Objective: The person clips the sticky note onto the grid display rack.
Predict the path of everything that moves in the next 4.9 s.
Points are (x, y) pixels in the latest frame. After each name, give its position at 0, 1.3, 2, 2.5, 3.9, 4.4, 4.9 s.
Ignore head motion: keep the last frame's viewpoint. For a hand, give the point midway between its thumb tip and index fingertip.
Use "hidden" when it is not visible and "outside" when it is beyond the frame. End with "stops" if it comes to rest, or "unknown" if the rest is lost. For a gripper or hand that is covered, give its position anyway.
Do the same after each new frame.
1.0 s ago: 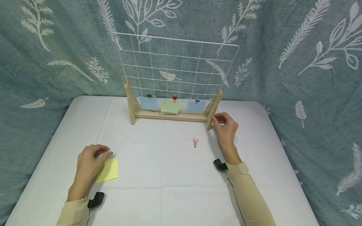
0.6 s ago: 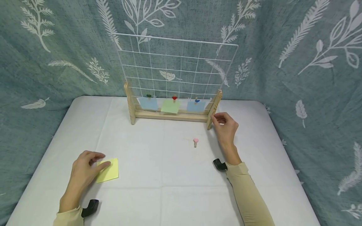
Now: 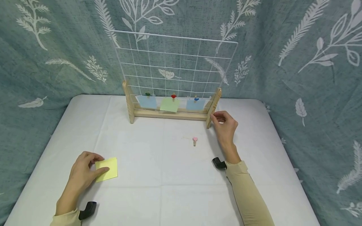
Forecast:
yellow sticky note: (107, 169) (114, 162) (122, 153) (131, 143) (150, 124) (158, 117) (165, 114)
left hand: (113, 163) (113, 153) (119, 146) (128, 137) (150, 118) (156, 111) (162, 105)

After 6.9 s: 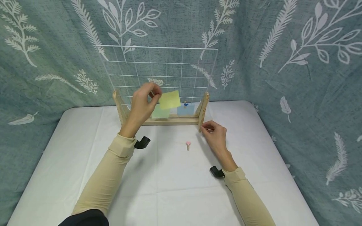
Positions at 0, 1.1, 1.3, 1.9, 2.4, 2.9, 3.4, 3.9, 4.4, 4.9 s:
yellow sticky note: (170, 100) (174, 87) stops
small wooden clip with pink heart: (188, 145) (188, 145) (188, 145) (187, 147) (187, 148) (186, 127) (185, 111) (186, 90) (180, 80) (177, 78)
left hand: (165, 93) (170, 81) (171, 79) stops
right hand: (205, 126) (192, 141) (192, 143) (191, 145) (191, 144) (189, 125) (188, 109) (190, 89) (186, 80) (182, 77)

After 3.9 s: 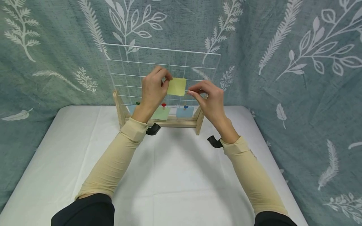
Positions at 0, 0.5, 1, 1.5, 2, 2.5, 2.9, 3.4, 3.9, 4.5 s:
small wooden clip with pink heart: (188, 93) (183, 83) (180, 80) (177, 79) stops
right hand: (193, 92) (189, 82) (186, 80) (182, 77) (179, 78) (179, 77) (181, 77) (189, 84) (192, 91) (193, 97)

